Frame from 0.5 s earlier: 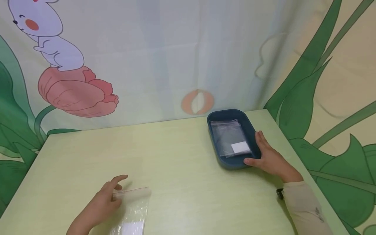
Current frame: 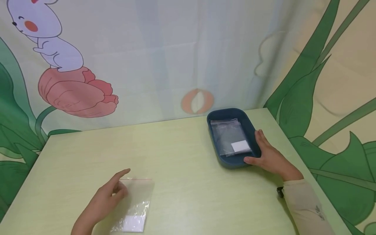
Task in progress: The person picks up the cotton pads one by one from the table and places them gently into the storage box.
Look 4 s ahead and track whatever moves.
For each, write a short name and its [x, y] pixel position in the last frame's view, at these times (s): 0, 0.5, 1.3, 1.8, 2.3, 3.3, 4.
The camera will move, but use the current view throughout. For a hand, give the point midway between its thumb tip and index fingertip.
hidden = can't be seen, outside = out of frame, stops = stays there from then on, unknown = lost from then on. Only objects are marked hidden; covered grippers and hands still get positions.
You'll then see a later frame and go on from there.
clear zip bag with white cotton pad: [134, 205] [136, 192] [150, 167] [171, 140] [199, 133] [234, 133] [237, 135]
left hand: [134, 174] [137, 172] [150, 158] [168, 137] [191, 122] [225, 120] [229, 125]

